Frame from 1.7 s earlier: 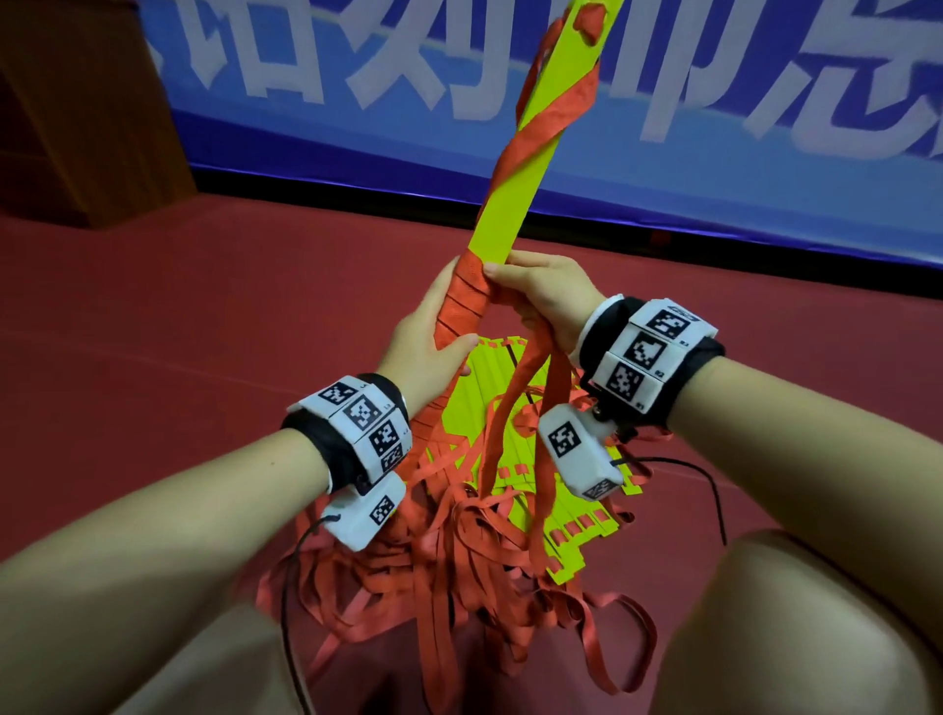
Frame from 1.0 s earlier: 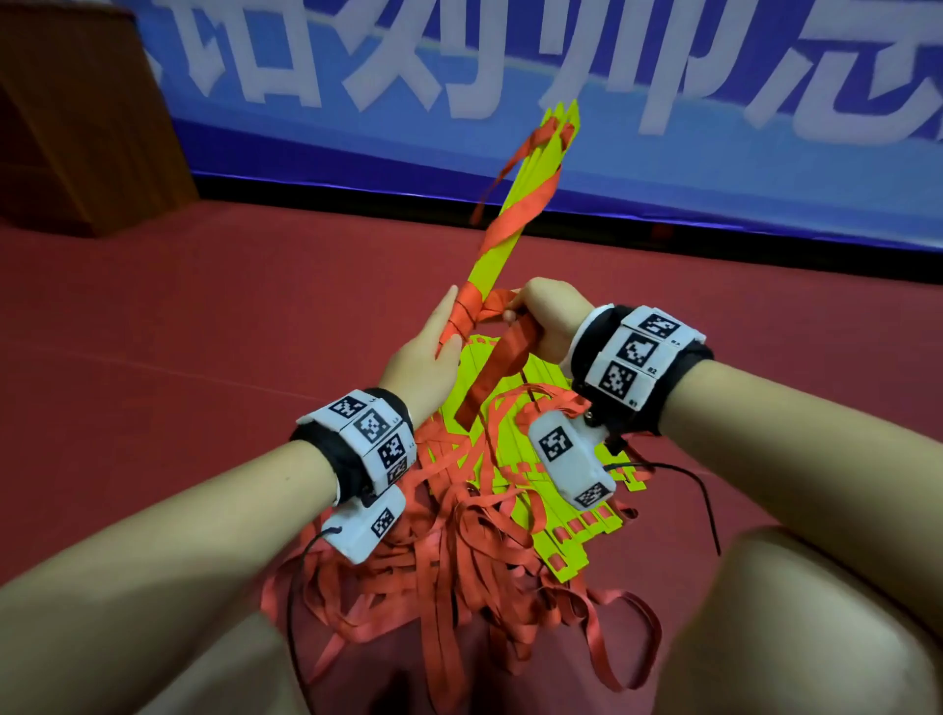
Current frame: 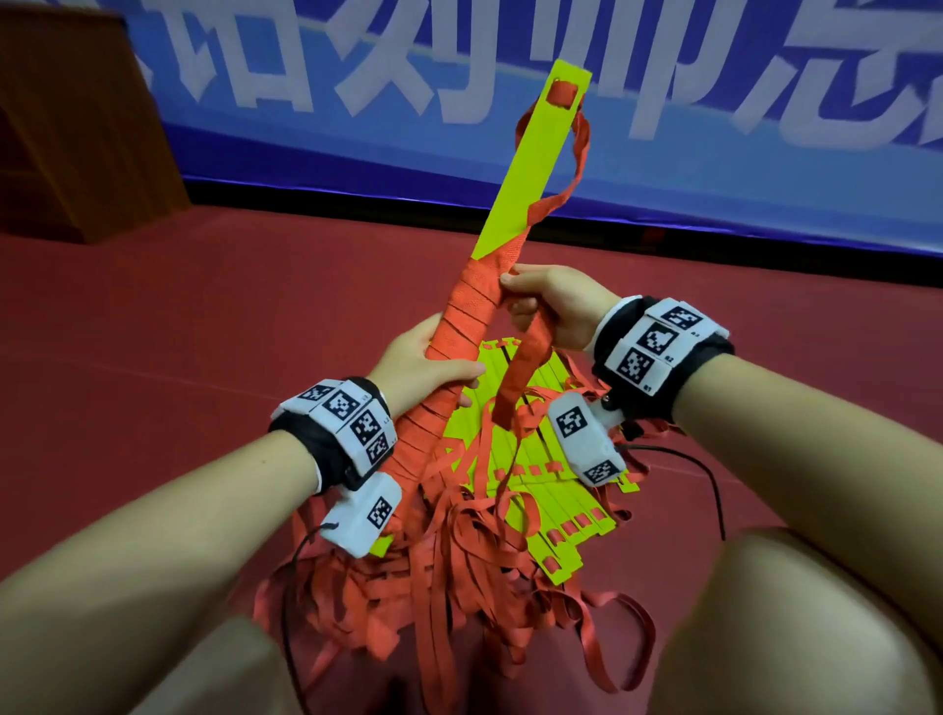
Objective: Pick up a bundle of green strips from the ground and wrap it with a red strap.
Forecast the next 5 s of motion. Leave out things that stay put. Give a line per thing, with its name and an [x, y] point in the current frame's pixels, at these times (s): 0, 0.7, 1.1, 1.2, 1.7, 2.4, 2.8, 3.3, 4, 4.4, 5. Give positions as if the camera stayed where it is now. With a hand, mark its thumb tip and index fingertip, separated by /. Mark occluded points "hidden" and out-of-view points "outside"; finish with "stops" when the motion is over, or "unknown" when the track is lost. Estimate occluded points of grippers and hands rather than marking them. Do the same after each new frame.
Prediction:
bundle of green strips with red strap: [469, 317] [468, 328] [473, 334] [470, 335] [471, 314] [469, 330] [489, 327] [482, 333] [478, 340] [490, 338] [482, 328]
left hand: [480, 371]/[474, 338] [454, 333]/[444, 299] [472, 342]/[466, 307] [478, 345]/[464, 301] [494, 355]/[469, 293] [460, 330]/[466, 300] [489, 350]/[480, 305] [498, 364]/[458, 290] [486, 363]/[471, 277] [497, 362]/[475, 289] [496, 348]/[480, 295]
right hand: [501, 283]/[497, 277] [509, 307]/[503, 302] [494, 286]/[500, 292] [501, 288]/[503, 291] [498, 260]/[500, 273] [518, 297]/[515, 300] [522, 283]/[510, 291] [512, 281]/[500, 281] [509, 281]/[520, 252] [498, 271]/[502, 274] [496, 260]/[504, 218]

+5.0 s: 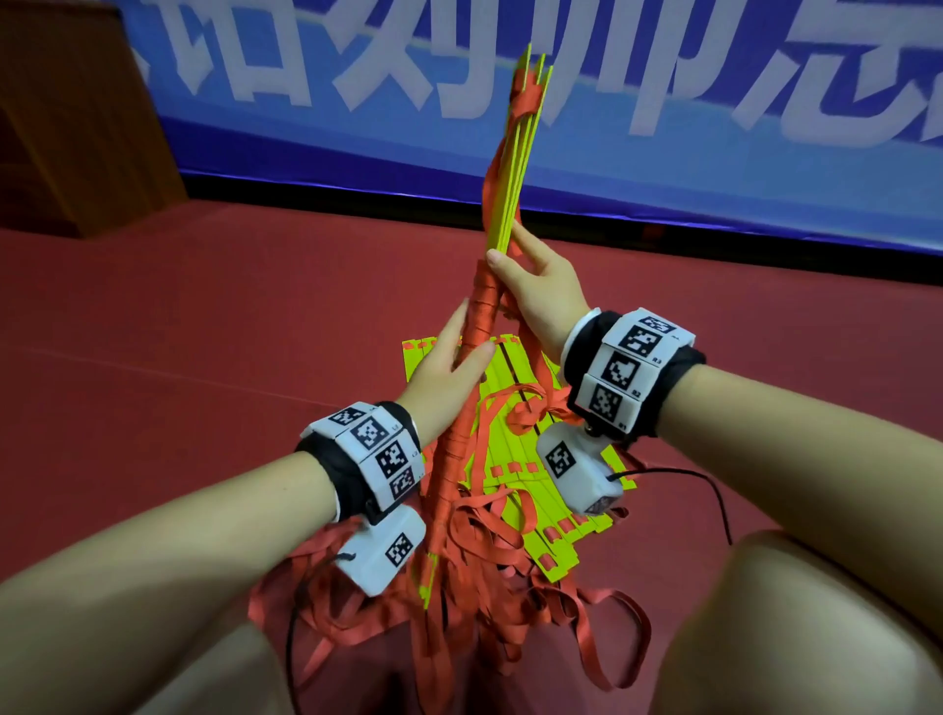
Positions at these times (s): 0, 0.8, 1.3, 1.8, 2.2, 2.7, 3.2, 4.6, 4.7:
bundle of green strips with red strap: [477, 324] [450, 348] [468, 342] [474, 346] [465, 341] [468, 332] [465, 349] [479, 335] [496, 334]
left hand: [491, 344]/[476, 291] [477, 371]/[454, 340] [478, 349]/[473, 286] [494, 352]/[469, 294] [488, 349]/[454, 292] [464, 357]/[451, 288] [460, 298]/[481, 314] [456, 281]/[458, 246] [479, 266]/[479, 238]
right hand: [491, 255]/[500, 212] [509, 301]/[496, 312] [488, 269]/[493, 272] [490, 279]/[477, 290] [489, 279]/[483, 265] [475, 266]/[497, 267] [456, 282]/[458, 301] [480, 269]/[471, 260] [500, 256]/[493, 246]

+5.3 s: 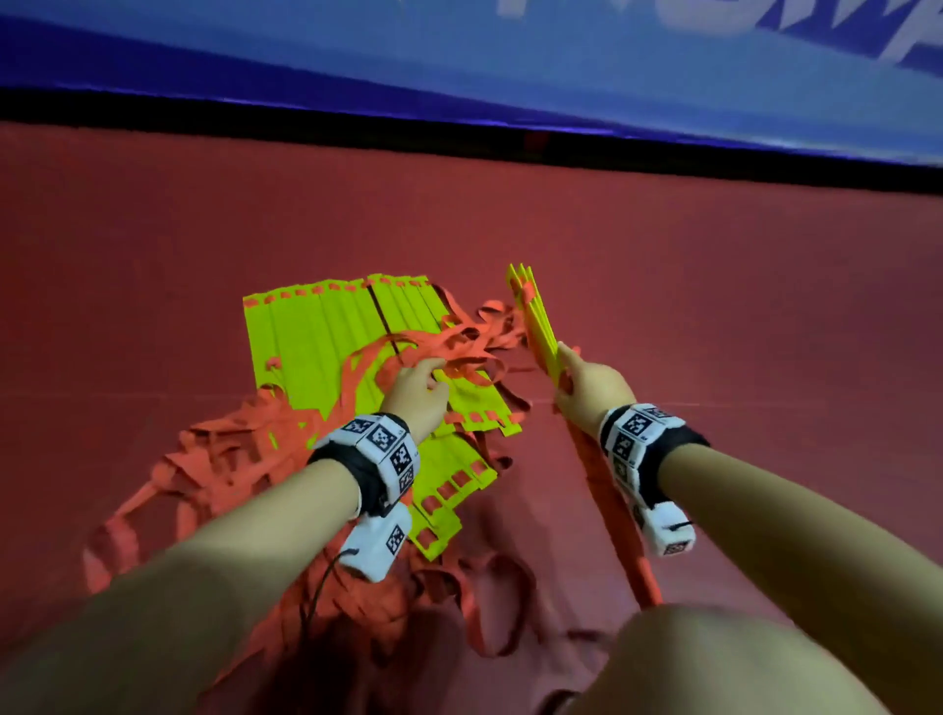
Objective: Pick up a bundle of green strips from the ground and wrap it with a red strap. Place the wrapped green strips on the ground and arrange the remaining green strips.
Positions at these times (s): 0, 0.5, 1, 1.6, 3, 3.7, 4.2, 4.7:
bundle of green strips with red strap: [578, 420] [628, 573] [625, 549] stops
row of linked green strips: [368, 354] [368, 354] [368, 354] [362, 361] [351, 430] [354, 433] stops
long tangled red strap: [464, 339] [464, 339] [464, 339] [464, 339] [464, 339] [475, 397] [492, 400] [485, 398]
heap of red straps: [265, 479] [265, 479] [265, 479] [265, 479] [265, 479] [284, 606] [274, 657] [275, 605]
left hand: [438, 378]/[443, 358] [411, 485]/[409, 467] [360, 432]/[342, 418] [347, 457]/[326, 416] [326, 525]/[320, 492] [267, 536]/[251, 534] [267, 695]/[250, 692] [309, 538]/[291, 504]
right hand: [563, 391]/[557, 341] [597, 508]/[605, 479] [504, 441]/[519, 412] [440, 430]/[423, 408] [410, 545]/[407, 505] [409, 524]/[410, 522] [499, 548]/[497, 535] [396, 504]/[400, 457]

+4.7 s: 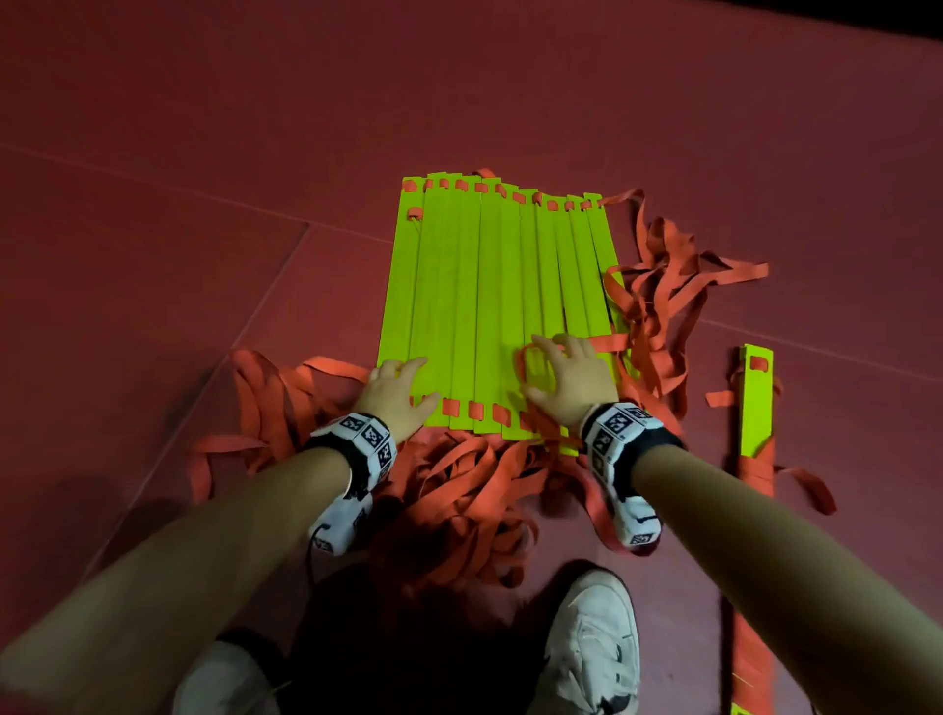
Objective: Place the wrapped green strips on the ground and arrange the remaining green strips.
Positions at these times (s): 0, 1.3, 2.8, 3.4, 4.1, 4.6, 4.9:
long tangled red strap: [660, 295] [660, 295] [740, 348] [738, 355] [718, 356] stops
left hand: [435, 394]/[421, 358] [410, 406]/[393, 394] [670, 444]/[663, 412] [605, 413]/[604, 377] [413, 408]/[393, 381] [391, 445]/[376, 407] [397, 435]/[380, 395]
right hand: [526, 387]/[538, 340] [611, 389]/[617, 346] [698, 427]/[694, 429] [706, 441]/[695, 433] [587, 428]/[592, 400] [522, 424]/[524, 390] [609, 396]/[631, 380]

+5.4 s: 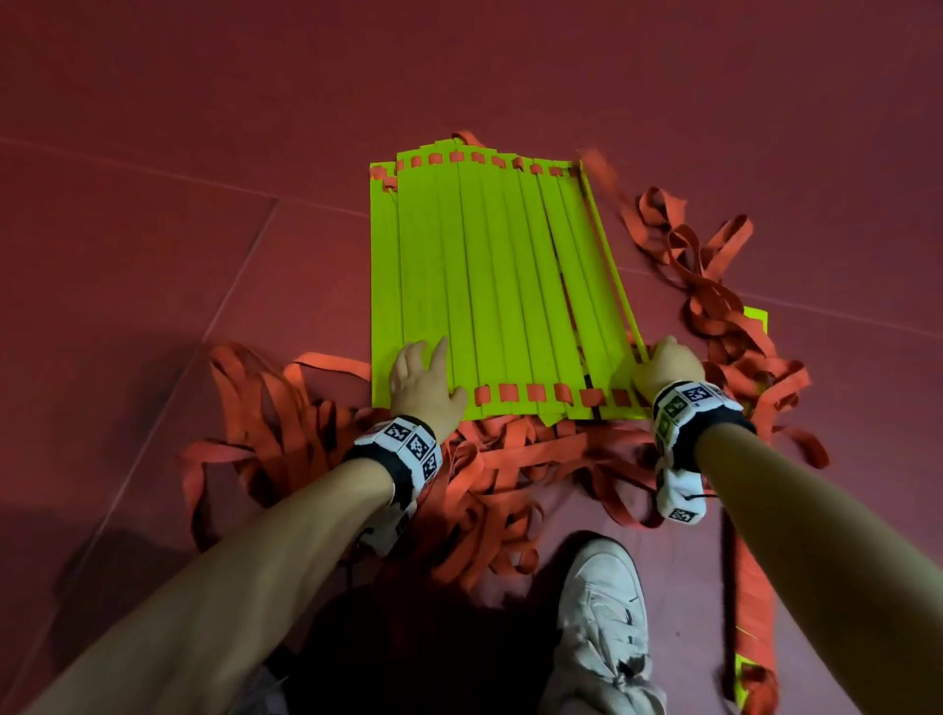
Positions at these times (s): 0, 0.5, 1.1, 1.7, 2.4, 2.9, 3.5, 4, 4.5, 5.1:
row of linked green strips: [498, 283] [496, 290] [484, 286] [482, 305] [480, 303] [509, 304] [525, 305] [499, 323] [476, 340] [474, 322]
left hand: [456, 385]/[438, 336] [486, 396]/[474, 354] [499, 397]/[482, 350] [409, 430]/[372, 378] [422, 380]/[399, 354] [411, 384]/[394, 356] [415, 372]/[412, 349] [370, 365]/[376, 344] [375, 452]/[392, 421] [379, 434]/[379, 375]
right hand: [636, 368]/[664, 355] [632, 391]/[636, 386] [584, 384]/[597, 396] [602, 436]/[607, 445] [589, 424]/[592, 433] [671, 417]/[660, 407] [673, 405]/[661, 400] [641, 435]/[645, 429] [571, 401]/[596, 366] [466, 415]/[481, 387]

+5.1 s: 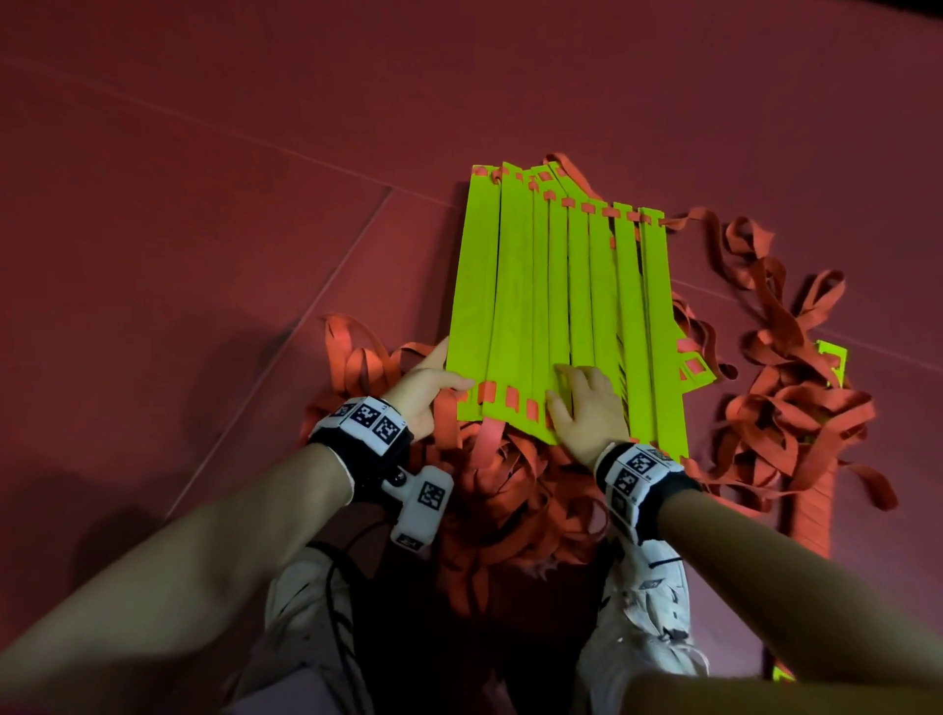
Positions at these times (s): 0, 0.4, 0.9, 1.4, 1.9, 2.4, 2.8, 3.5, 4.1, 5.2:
row of linked green strips: [567, 310] [564, 319] [562, 322] [571, 328] [574, 330] [570, 331] [564, 331] [548, 342] stops
left hand: [470, 393]/[474, 344] [464, 414]/[490, 371] [476, 390]/[469, 393] [475, 389]/[455, 334] [509, 388]/[460, 344] [505, 396]/[489, 364] [491, 396]/[483, 368] [483, 399]/[462, 347] [483, 398]/[468, 333] [527, 362]/[509, 358]
right hand: [548, 390]/[559, 372] [526, 391]/[532, 374] [531, 400]/[527, 389] [555, 416]/[549, 400] [567, 413]/[568, 392] [612, 418]/[630, 401] [634, 423]/[660, 425] [612, 427]/[628, 435] [574, 434]/[554, 416] [561, 418]/[565, 432]

